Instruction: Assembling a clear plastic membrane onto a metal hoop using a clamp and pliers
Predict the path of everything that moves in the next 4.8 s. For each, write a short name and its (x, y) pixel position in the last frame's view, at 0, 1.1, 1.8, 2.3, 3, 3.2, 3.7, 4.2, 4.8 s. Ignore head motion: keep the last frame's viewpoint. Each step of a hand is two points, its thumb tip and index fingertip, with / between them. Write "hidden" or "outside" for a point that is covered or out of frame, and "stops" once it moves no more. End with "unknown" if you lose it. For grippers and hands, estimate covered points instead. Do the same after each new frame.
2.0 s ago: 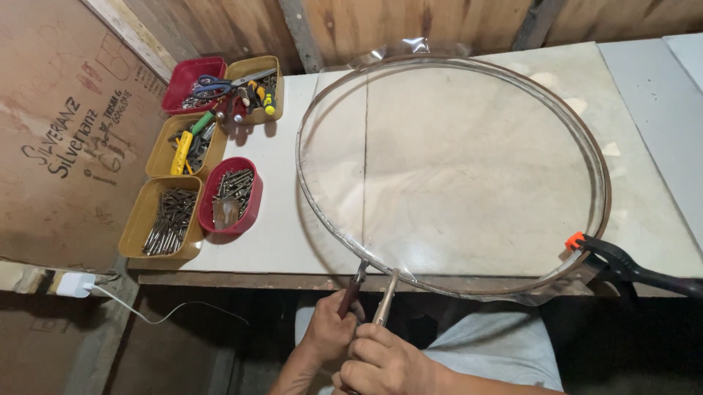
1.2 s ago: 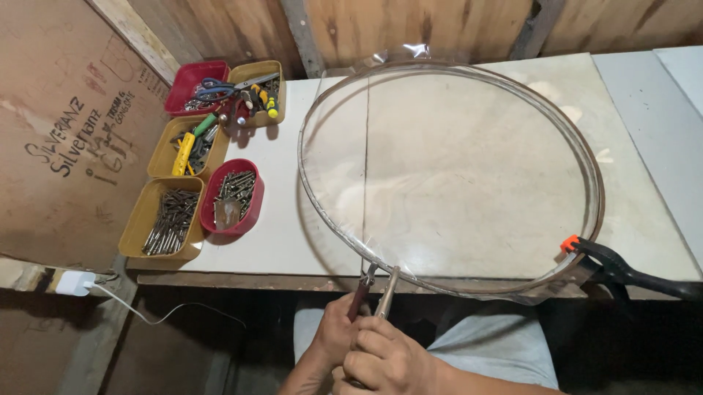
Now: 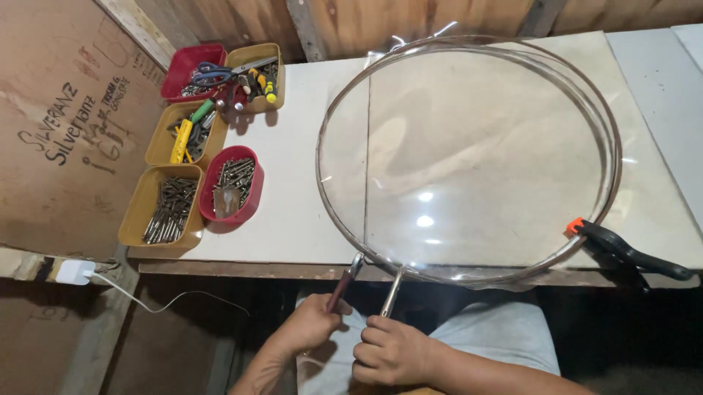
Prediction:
left hand: (338, 323)/(351, 315) (338, 314)/(360, 305) (346, 313)/(344, 316) (345, 318)/(362, 312) (343, 319)/(362, 305) (343, 318)/(361, 304) (346, 321)/(354, 321) (344, 321)/(355, 323) (341, 318)/(349, 315)

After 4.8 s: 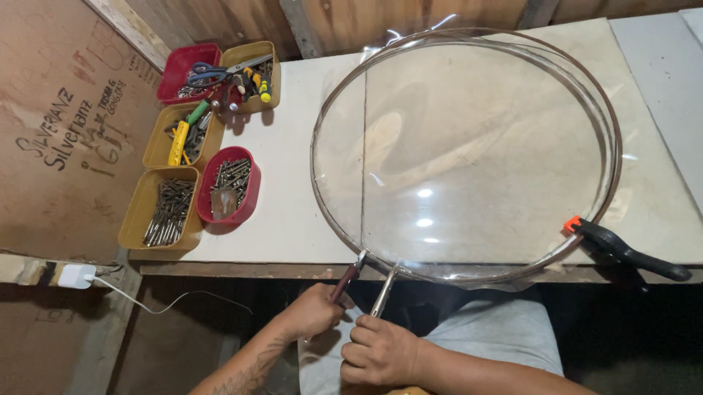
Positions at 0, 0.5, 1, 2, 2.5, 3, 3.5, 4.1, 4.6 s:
red-handled pliers: (345, 281) (343, 280) (325, 268) (350, 287) (349, 286) (355, 293) stops
left hand: (340, 317)/(347, 315) (340, 310)/(340, 316) (321, 297)/(323, 296) (341, 319)/(359, 312) (347, 310)/(339, 314) (353, 317)/(377, 298) (352, 308)/(353, 313) (352, 326)/(350, 327) (358, 327)/(361, 330)
right hand: (339, 362)/(357, 366) (341, 360)/(359, 365) (341, 364)/(359, 368) (341, 360)/(357, 366) (339, 362)/(356, 366) (338, 369)/(351, 378) (337, 365)/(352, 380) (336, 366)/(353, 369) (338, 361)/(353, 366)

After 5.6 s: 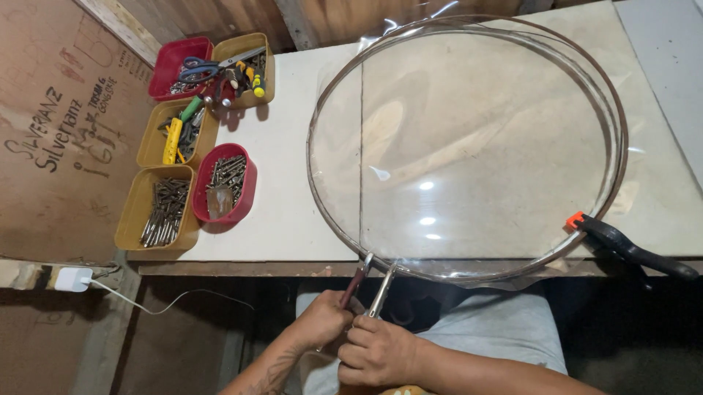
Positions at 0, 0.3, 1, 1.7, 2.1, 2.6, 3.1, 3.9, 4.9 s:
metal hoop with clamped clear plastic membrane: (468, 149) (468, 150) (471, 149) (469, 151) (471, 151) (473, 150) (464, 151) (455, 149) (443, 141)
red-handled pliers: (353, 286) (355, 289) (353, 287) (342, 281) (340, 281) (325, 285) (304, 243) (298, 250) (298, 250)
silver locking pliers: (376, 305) (376, 305) (377, 305) (377, 305) (377, 306) (378, 304) (373, 303) (372, 286) (350, 284)
left hand: (349, 321)/(355, 321) (349, 325)/(356, 326) (350, 318)/(339, 317) (342, 312)/(341, 313) (336, 312)/(331, 312) (316, 315)/(320, 313) (309, 264)/(305, 264) (363, 299)/(369, 296) (355, 288)/(355, 295)
right hand: (336, 363)/(353, 367) (336, 363)/(353, 366) (338, 360)/(351, 365) (337, 359)/(352, 365) (337, 355)/(354, 365) (339, 353)/(354, 361) (329, 358)/(320, 364) (337, 348)/(314, 353) (428, 259)/(432, 257)

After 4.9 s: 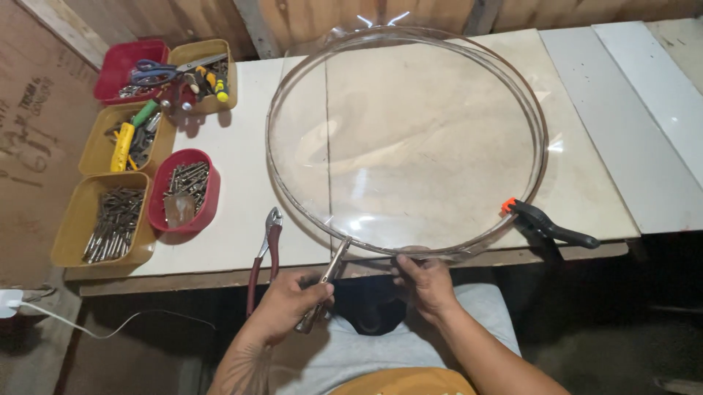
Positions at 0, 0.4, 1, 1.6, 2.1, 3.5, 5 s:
metal hoop with clamped clear plastic membrane: (408, 143) (413, 140) (419, 136) (422, 137) (423, 137) stops
silver locking pliers: (325, 283) (327, 284) (374, 298) (382, 296) (383, 298) (375, 291) (380, 292)
left hand: (331, 286)/(331, 294) (331, 295)/(334, 300) (379, 326)/(386, 288) (386, 326)/(392, 320) (388, 325)/(393, 316) (377, 315)/(379, 319) (384, 314)/(384, 319)
right hand: (398, 256)/(401, 254) (392, 243)/(406, 252) (394, 239)/(409, 254) (394, 239)/(408, 258) (395, 241)/(412, 254) (396, 244)/(414, 267) (397, 244)/(408, 271)

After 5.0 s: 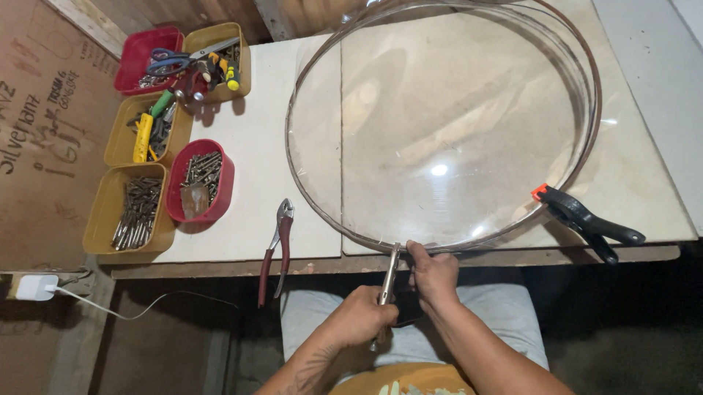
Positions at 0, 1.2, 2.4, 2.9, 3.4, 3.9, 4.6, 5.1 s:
metal hoop with clamped clear plastic membrane: (444, 125) (434, 127) (419, 144) (419, 144) (416, 144) (414, 153) stops
red-handled pliers: (278, 247) (278, 247) (279, 245) (282, 243) (298, 281) (300, 281) (304, 276) (304, 268)
silver locking pliers: (387, 291) (382, 291) (351, 305) (355, 304) (337, 309) (348, 317) (354, 316) (347, 311)
left hand: (390, 314)/(390, 320) (387, 308)/(379, 319) (289, 266)/(256, 252) (291, 268)/(277, 254) (312, 297)/(307, 303) (303, 311)/(321, 280) (302, 298)/(324, 270) (303, 292)/(315, 274)
right hand: (408, 240)/(418, 270) (413, 246)/(408, 270) (315, 352)/(322, 357) (319, 354)/(326, 358) (293, 366)/(295, 375) (305, 385)/(301, 382) (309, 380)/(304, 380) (293, 369)/(332, 375)

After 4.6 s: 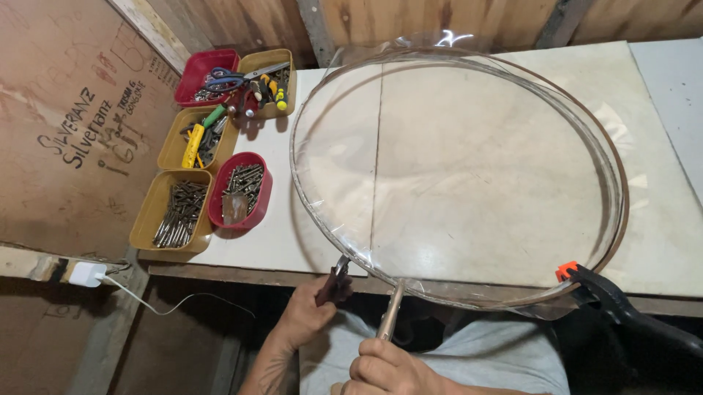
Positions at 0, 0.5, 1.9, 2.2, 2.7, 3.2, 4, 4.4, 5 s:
metal hoop with clamped clear plastic membrane: (459, 178) (458, 177) (464, 177) (462, 179) (460, 178) (460, 176) (463, 173) (473, 172) (462, 171)
red-handled pliers: (332, 286) (332, 279) (363, 292) (363, 293) (369, 294) (371, 293) (383, 296) (355, 295) (359, 292)
silver locking pliers: (387, 328) (382, 322) (413, 327) (407, 328) (408, 327) (408, 326) (409, 324) (408, 321) (406, 318)
left hand: (329, 308)/(351, 283) (330, 302)/(342, 286) (355, 316)/(381, 301) (357, 318)/(376, 307) (361, 317)/(384, 302) (368, 312)/(370, 317) (375, 321)/(390, 314) (347, 327)/(364, 319) (359, 322)/(363, 315)
right hand: (342, 385)/(335, 385) (329, 371)/(364, 383) (364, 377)/(395, 390) (357, 382)/(369, 392) (362, 376)/(373, 391) (362, 373)/(372, 388) (367, 367)/(374, 382) (368, 374)/(382, 374) (370, 365)/(374, 370)

